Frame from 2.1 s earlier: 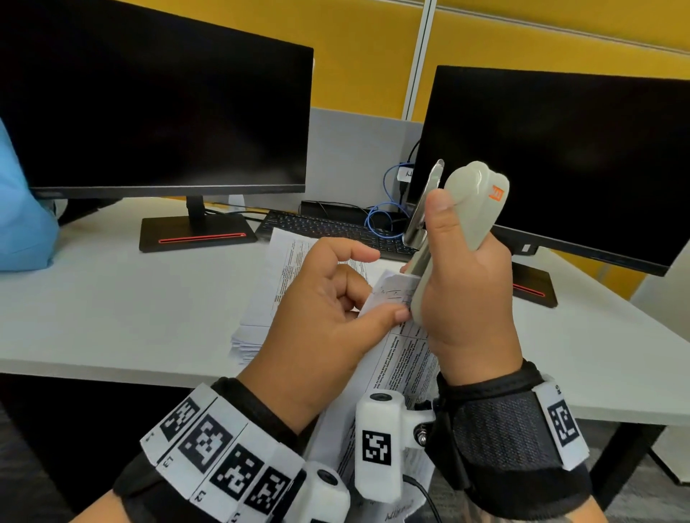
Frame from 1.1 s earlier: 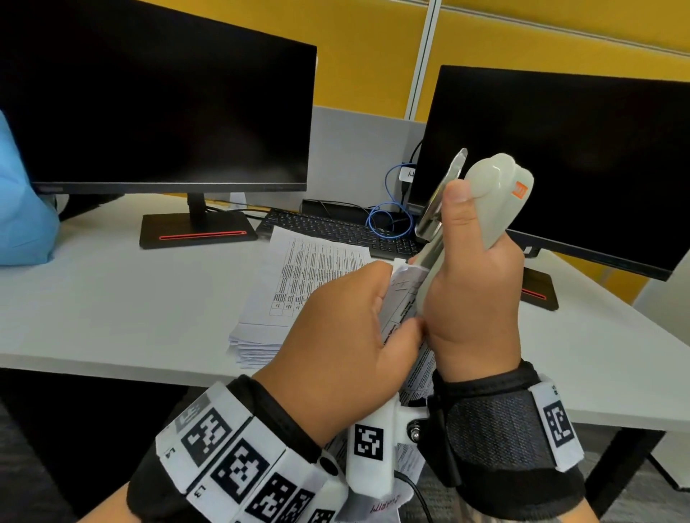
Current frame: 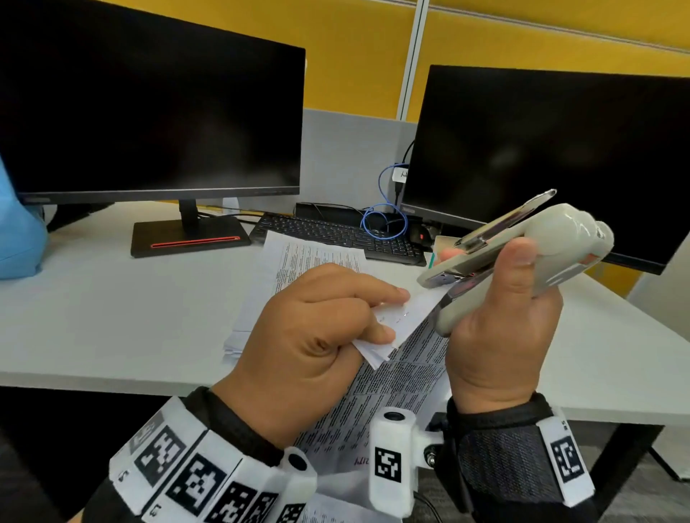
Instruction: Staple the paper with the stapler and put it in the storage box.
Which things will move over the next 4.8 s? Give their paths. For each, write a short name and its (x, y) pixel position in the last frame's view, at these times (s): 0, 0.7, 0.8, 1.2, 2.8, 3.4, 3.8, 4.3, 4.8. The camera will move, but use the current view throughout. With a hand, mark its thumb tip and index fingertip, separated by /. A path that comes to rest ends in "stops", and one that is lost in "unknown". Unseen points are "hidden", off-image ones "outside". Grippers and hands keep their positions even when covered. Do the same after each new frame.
light grey stapler: (515, 254) hidden hidden hidden (546, 253) (442, 345) (436, 358) stops
printed paper set with red writing: (377, 394) (377, 380) (376, 381) (381, 381) (378, 403) (337, 451) (337, 443) (344, 477) (342, 489)
left hand: (379, 323)/(383, 339) (380, 302)/(371, 278) (381, 302)/(373, 279) (393, 310)/(379, 280) (389, 348)/(384, 354) (342, 355)/(346, 357) (331, 358)/(328, 360) (325, 409)/(322, 410) (316, 417)/(320, 432)
right hand: (554, 242)/(455, 242) (466, 192)/(413, 218) (468, 191)/(413, 217) (466, 189)/(418, 214) (542, 209)/(496, 234) (424, 324)/(436, 328) (414, 307)/(430, 315) (394, 410)/(377, 420) (391, 422)/(374, 423)

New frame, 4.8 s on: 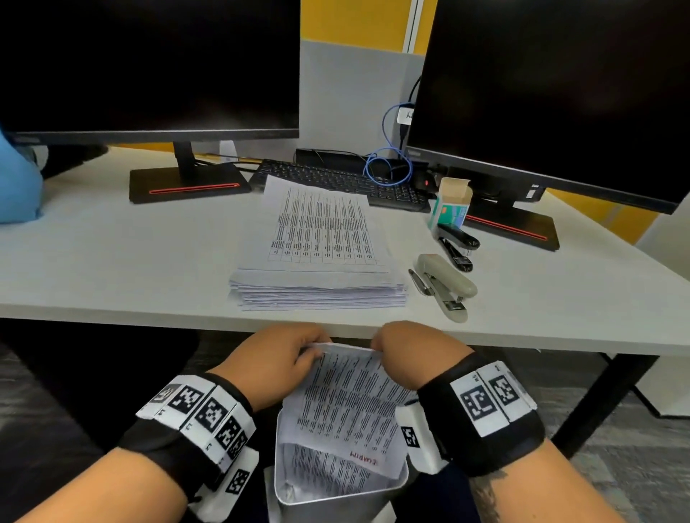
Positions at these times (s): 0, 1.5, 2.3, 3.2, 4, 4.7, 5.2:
light grey stapler: (444, 281) (444, 281) (444, 281) (444, 281) (444, 281) (439, 262) (538, 144)
printed paper set with red writing: (347, 408) (337, 452) stops
paper set with printed table: (320, 229) (320, 229) (319, 225) (340, 284) (338, 275) (335, 338) (350, 325)
left hand: (321, 346)/(326, 358) (339, 258)/(342, 259) (306, 263)/(291, 254) (280, 287)/(298, 264) (267, 250)/(268, 236) (308, 242)/(304, 247) (319, 242)/(316, 255)
right hand: (393, 352)/(377, 354) (392, 277)/(378, 271) (375, 259)/(368, 267) (401, 282)/(408, 250) (415, 301)/(411, 284) (441, 275)/(452, 283) (507, 163)/(532, 157)

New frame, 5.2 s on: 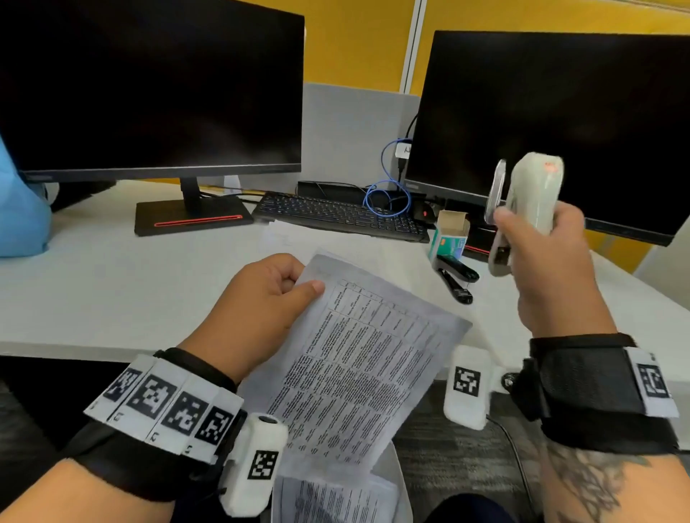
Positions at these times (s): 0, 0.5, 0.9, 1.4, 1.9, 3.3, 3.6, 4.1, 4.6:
light grey stapler: (526, 205) (462, 234) (469, 229) (530, 237) (516, 233) (536, 229) (539, 239) (471, 229) (474, 229)
paper set with printed table: (350, 367) (378, 379) (391, 369) (397, 348) (389, 355) (395, 357) (395, 358) (402, 373) (408, 374)
left hand: (319, 280)/(316, 293) (387, 294)/(374, 312) (411, 302)/(391, 317) (355, 306)/(375, 311) (386, 287)/(386, 264) (348, 306)/(369, 311) (359, 296)/(381, 300) (422, 287)/(389, 246) (421, 306)/(399, 273)
right hand: (501, 205)/(524, 198) (426, 206)/(412, 222) (423, 198)/(412, 227) (512, 213)/(478, 232) (503, 211)/(470, 223) (555, 184)/(488, 212) (566, 207)/(470, 232) (454, 210)/(420, 229) (437, 209)/(415, 233)

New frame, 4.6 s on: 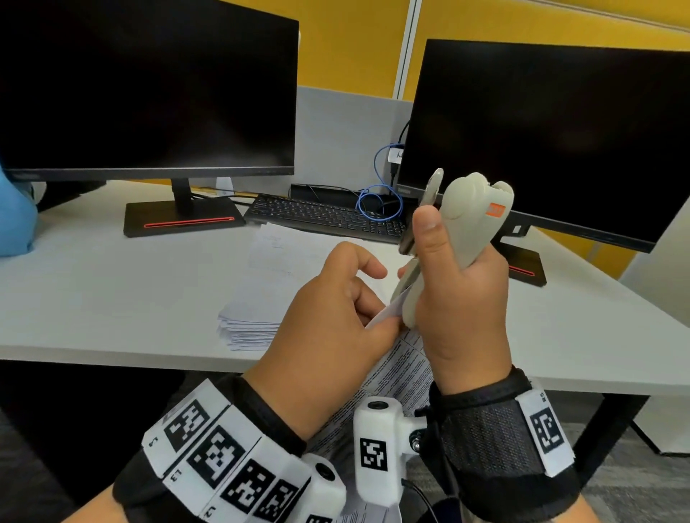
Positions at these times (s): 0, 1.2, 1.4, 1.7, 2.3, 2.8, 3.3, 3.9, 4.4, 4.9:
light grey stapler: (458, 235) (447, 305) (438, 316) stops
paper set with printed table: (394, 377) (340, 390) (338, 376) (349, 377) (341, 431) (339, 449) (340, 473) (328, 506) stops
white paper set with faint writing: (286, 264) (286, 264) (286, 264) (286, 264) (286, 264) (286, 264) (286, 264) (286, 264) (313, 274) (335, 293)
left hand: (409, 310)/(388, 277) (323, 307)/(328, 314) (315, 303)/(322, 309) (306, 298)/(313, 301) (313, 377)/(310, 383) (306, 388)/(306, 387) (307, 401)/(318, 394) (323, 306)/(328, 301) (316, 319)/(315, 307) (348, 340)/(349, 344)
right hand: (424, 214)/(404, 238) (434, 276)/(435, 291) (425, 300)/(432, 313) (401, 284)/(403, 289) (392, 386)/(383, 397) (387, 393)/(374, 396) (382, 420)/(374, 418) (386, 316)/(373, 306) (378, 312)/(370, 312) (367, 375)/(355, 307)

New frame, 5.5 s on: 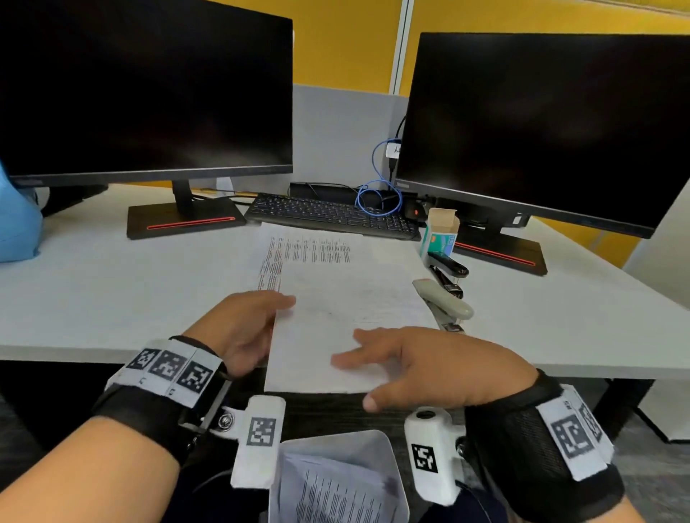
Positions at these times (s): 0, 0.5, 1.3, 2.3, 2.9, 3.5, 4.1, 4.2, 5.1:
light grey stapler: (442, 303) (442, 303) (440, 271) (451, 218) (500, 245) (470, 206) (476, 198) (491, 215) (445, 217)
white paper set with faint writing: (345, 318) (342, 341) (340, 365) (383, 351) (376, 340) (378, 341) (386, 342) (377, 346) (383, 356)
left hand: (294, 303)/(304, 298) (296, 287)/(307, 284) (313, 291)/(323, 293) (393, 285)/(381, 304) (345, 286)/(364, 292) (381, 276)/(363, 242) (390, 294)/(394, 276) (351, 291)/(372, 291) (399, 294)/(373, 213)
right hand: (361, 401)/(324, 351) (358, 382)/(344, 345) (437, 276)/(449, 276) (420, 192)/(407, 215) (485, 220)/(465, 212) (454, 182)/(436, 182) (440, 170)/(431, 195) (471, 190)/(444, 215) (421, 195)/(406, 210)

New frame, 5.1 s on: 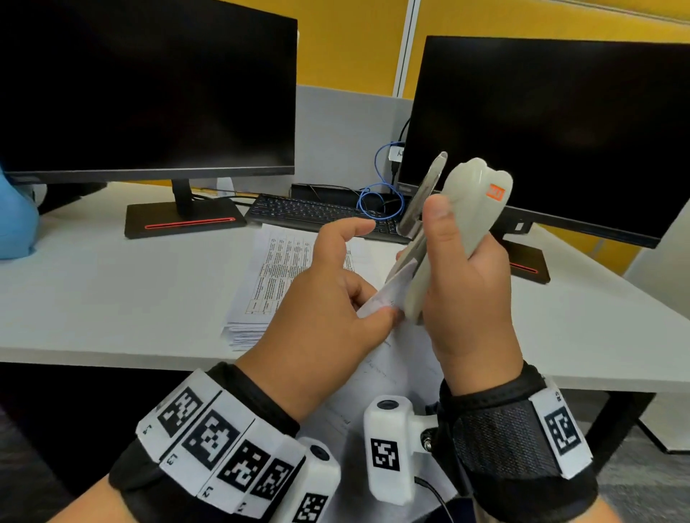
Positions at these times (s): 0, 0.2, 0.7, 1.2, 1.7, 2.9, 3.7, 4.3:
light grey stapler: (455, 226) (451, 227) (483, 231) (506, 237) (456, 291) (439, 319) (439, 319) hidden
white paper set with faint writing: (388, 372) (387, 372) (371, 383) (371, 380) (340, 383) (337, 432) (332, 508) (332, 508)
left hand: (403, 304)/(378, 220) (407, 297)/(381, 222) (364, 312)/(379, 303) (351, 319)/(352, 328) (324, 294)/(324, 305) (309, 355)/(319, 339) (304, 406)/(324, 375) (318, 302)/(323, 294)
right hand: (430, 203)/(413, 217) (418, 209)/(407, 221) (486, 198)/(447, 210) (509, 202)/(476, 211) (443, 262)/(443, 275) (392, 383)/(401, 397) (386, 434)/(376, 426) (400, 304)/(376, 297)

